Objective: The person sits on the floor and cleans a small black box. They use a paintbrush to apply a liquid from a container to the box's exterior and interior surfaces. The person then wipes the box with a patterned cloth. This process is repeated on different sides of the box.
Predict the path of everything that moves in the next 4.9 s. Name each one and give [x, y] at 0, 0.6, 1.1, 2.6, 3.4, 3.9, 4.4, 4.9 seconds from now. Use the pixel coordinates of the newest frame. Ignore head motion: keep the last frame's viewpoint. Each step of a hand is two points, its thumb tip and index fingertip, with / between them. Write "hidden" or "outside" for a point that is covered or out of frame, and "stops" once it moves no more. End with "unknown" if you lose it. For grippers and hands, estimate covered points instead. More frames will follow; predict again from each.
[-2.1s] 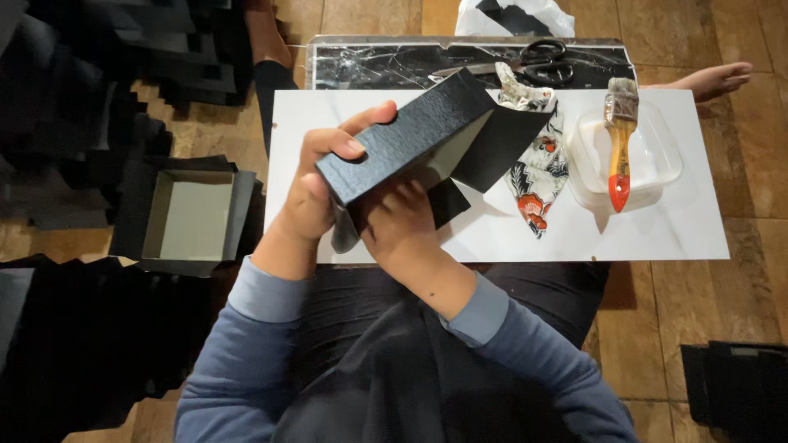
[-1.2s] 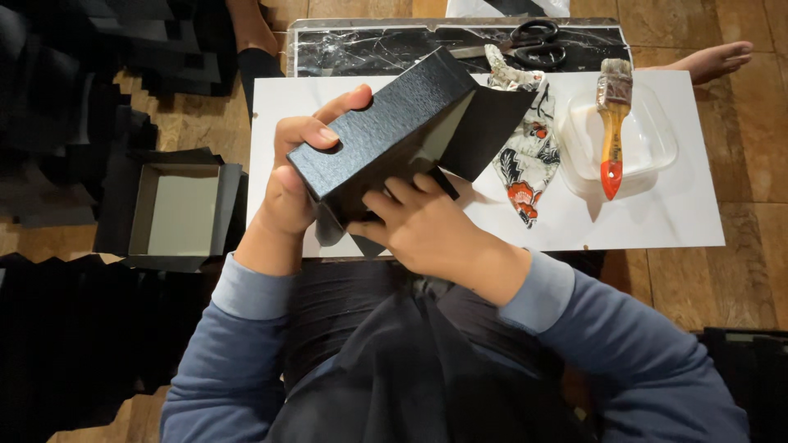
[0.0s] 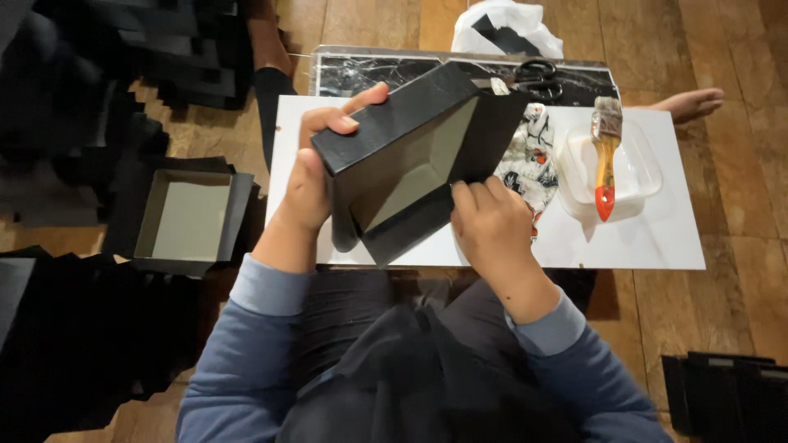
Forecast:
small black box with paper flaps: [409, 160] [410, 163] [416, 162] [420, 162] [417, 163] [421, 155] stops
paintbrush with yellow and red handle: [606, 156] [606, 156] [606, 156] [606, 156] [606, 156] [607, 156] [471, 231] [437, 243]
left hand: [309, 159]/[351, 141] [291, 166]/[349, 137] [298, 161]/[353, 134] [320, 190]/[371, 158] [322, 187]/[368, 156] [336, 189]/[375, 165] [335, 193]/[371, 171] [334, 198]/[368, 177]
right hand: [477, 211]/[467, 209] [457, 200]/[455, 196] [449, 205]/[449, 184] [448, 222]/[441, 189] [434, 203]/[436, 204] [633, 165]/[598, 160] [445, 234]/[451, 224] [398, 229]/[409, 223]

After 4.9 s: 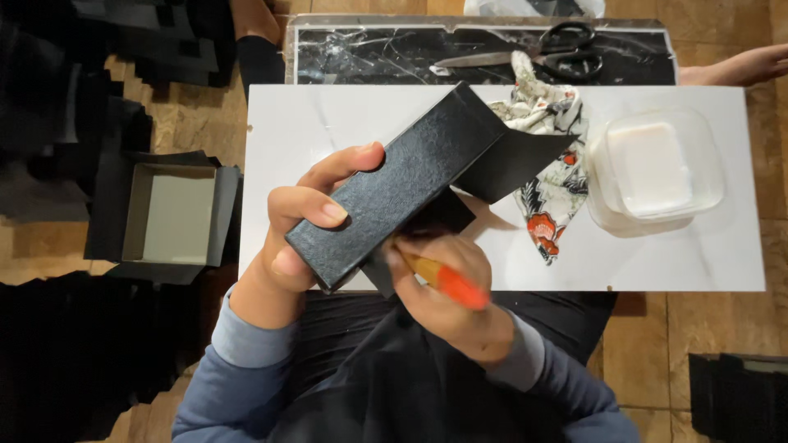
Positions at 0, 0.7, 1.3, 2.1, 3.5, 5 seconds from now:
small black box with paper flaps: [400, 187] [398, 189] [399, 191] [398, 192] [325, 185] [340, 141]
paintbrush with yellow and red handle: [433, 272] [426, 261] [417, 282] [434, 271] [663, 163] [663, 163]
white, black and orange patterned cloth: [554, 178] [554, 178] [554, 178] [554, 178] [505, 168] [497, 247]
left hand: [283, 264]/[329, 228] [279, 266]/[325, 232] [277, 274]/[331, 236] [287, 273]/[339, 238] [393, 191]/[371, 187] [397, 165]/[381, 155]
right hand: [386, 255]/[399, 248] [391, 270]/[407, 261] [420, 254]/[421, 255] [435, 255]/[428, 237] [512, 141]/[525, 121] [395, 211]/[407, 220]

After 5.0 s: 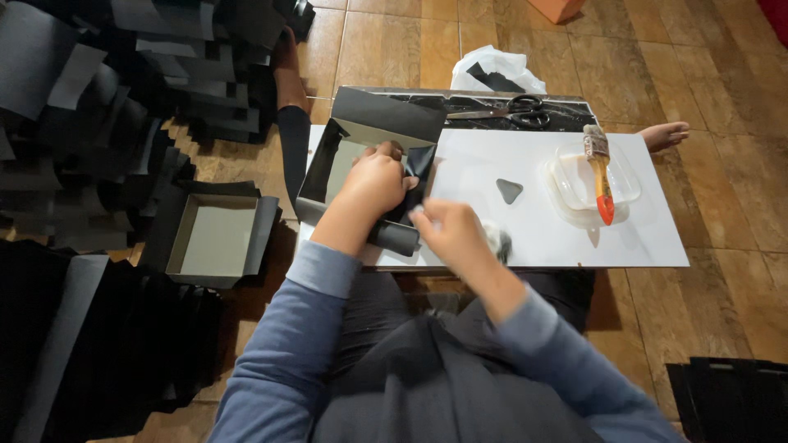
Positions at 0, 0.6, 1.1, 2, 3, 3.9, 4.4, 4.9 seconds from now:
small black box with paper flaps: [369, 172] [372, 171] [391, 173] [391, 171] [388, 167] stops
white, black and orange patterned cloth: [495, 242] [491, 262] [499, 275] [439, 216] [467, 181] [485, 230] [509, 227] [461, 204]
small gray triangular scraper: [508, 190] [508, 190] [452, 256] hidden hidden [495, 180] stops
left hand: [413, 190]/[399, 185] [419, 195]/[405, 190] [425, 202]/[416, 198] [428, 202]/[416, 197] [424, 202]/[413, 197] [416, 212]/[406, 205] [417, 212]/[408, 207] [414, 205]/[409, 203]
right hand: [418, 214]/[425, 224] [432, 229]/[441, 232] [459, 285]/[452, 267] [442, 220]/[435, 208] [463, 183]/[458, 187] [492, 213]/[494, 213] [553, 200]/[551, 203] [417, 219]/[410, 221]

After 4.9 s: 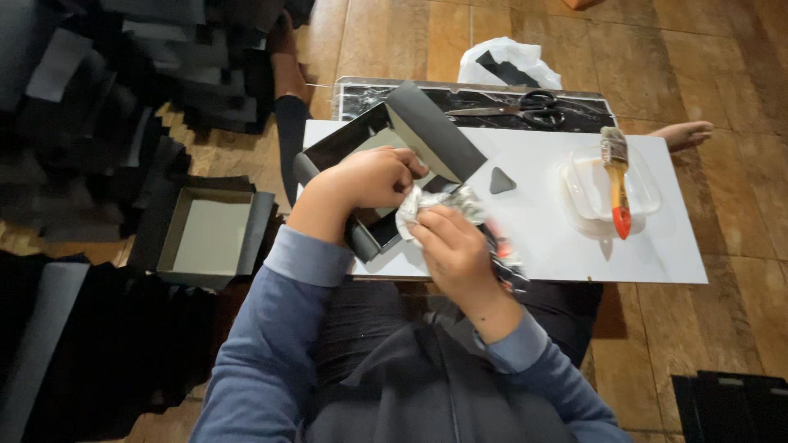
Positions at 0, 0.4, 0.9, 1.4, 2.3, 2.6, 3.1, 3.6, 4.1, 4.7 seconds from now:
small black box with paper flaps: [385, 170] [385, 169] [394, 178] [399, 167] [435, 173] [432, 177] [429, 171] [428, 176] stops
white, black and orange patterned cloth: [465, 219] [465, 223] [492, 257] [482, 247] [475, 245] [473, 248] [487, 242] [511, 249] [509, 239] [488, 248]
left hand: [416, 208]/[411, 206] [418, 205]/[408, 204] [397, 161]/[394, 164] [299, 113]/[368, 127] [356, 184]/[409, 176] [339, 189]/[405, 170] [338, 184]/[404, 164] [336, 183]/[405, 167] [340, 187]/[407, 167] [340, 192]/[407, 169]
right hand: [417, 229]/[410, 230] [417, 218]/[415, 226] [425, 225]/[422, 237] [406, 240]/[411, 243] [373, 298]/[383, 243] [375, 302]/[379, 247] [377, 287]/[398, 223] [397, 284]/[427, 219] [396, 265]/[426, 203] [384, 286]/[389, 245]

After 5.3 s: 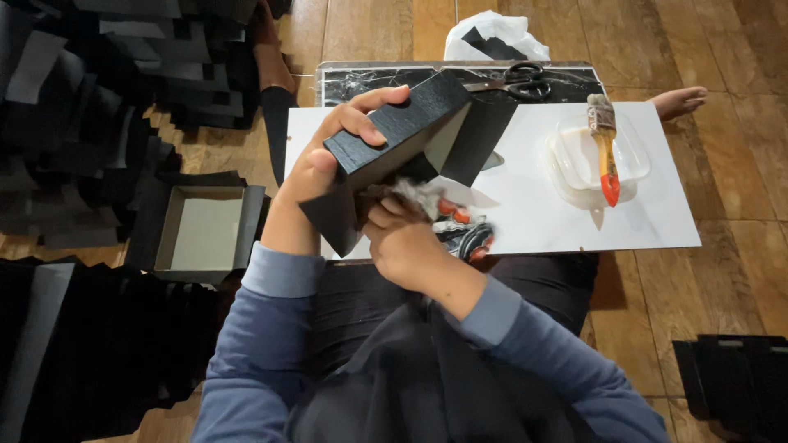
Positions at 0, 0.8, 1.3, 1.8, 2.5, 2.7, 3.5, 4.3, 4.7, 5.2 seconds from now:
small black box with paper flaps: [401, 148] [401, 143] [385, 145] [421, 148] [422, 150] [423, 147] [427, 151] [426, 154] [431, 151] [433, 144]
white, black and orange patterned cloth: [441, 215] [486, 224] [560, 198] stops
small gray triangular scraper: [494, 160] [494, 160] [455, 178] hidden hidden hidden hidden hidden hidden hidden
left hand: [313, 170]/[379, 144] [312, 177]/[377, 148] [321, 207]/[372, 160] [359, 226]/[404, 173] [362, 221]/[402, 174] [362, 221]/[405, 174] [366, 224]/[409, 177] [368, 228]/[410, 177] [368, 226]/[407, 176] [372, 209]/[404, 178]
right hand: [379, 231]/[374, 234] [450, 205]/[464, 193] [434, 249]/[449, 202] [404, 251]/[392, 243] [424, 192]/[422, 197] [445, 219]/[440, 210] [406, 225]/[407, 228] [425, 244]/[424, 250] [417, 227]/[428, 228] [403, 224]/[396, 226]

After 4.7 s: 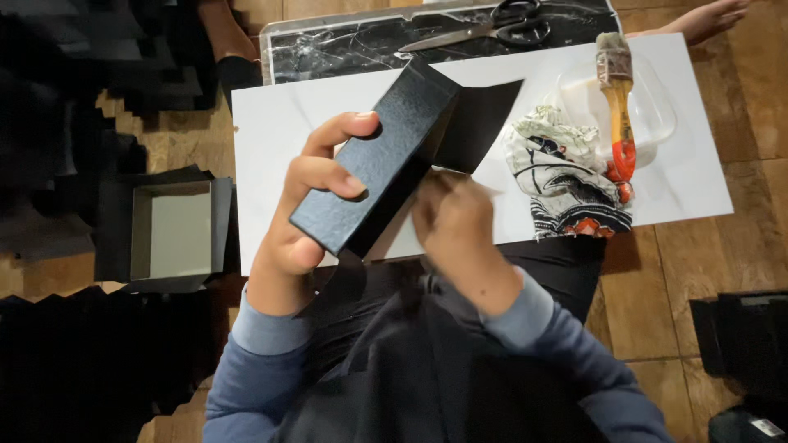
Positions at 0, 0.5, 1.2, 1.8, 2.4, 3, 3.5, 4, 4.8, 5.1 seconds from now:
small black box with paper flaps: [384, 160] [386, 149] [380, 148] [386, 153] [337, 136] [333, 145] [379, 163] [375, 163] [375, 171] [371, 166]
left hand: [307, 273]/[358, 193] [309, 253]/[352, 200] [305, 257]/[354, 203] [306, 264]/[359, 206] [221, 185]/[275, 138] [196, 183]/[257, 140] [307, 269]/[355, 214] stops
right hand: [399, 221]/[413, 220] [381, 221]/[374, 223] [376, 218]/[369, 215] [382, 253]/[365, 245] [432, 230]/[429, 239] [444, 225]/[429, 217] [372, 270]/[355, 250] [375, 229]/[363, 216] [422, 205]/[423, 191] [427, 188]/[425, 188]

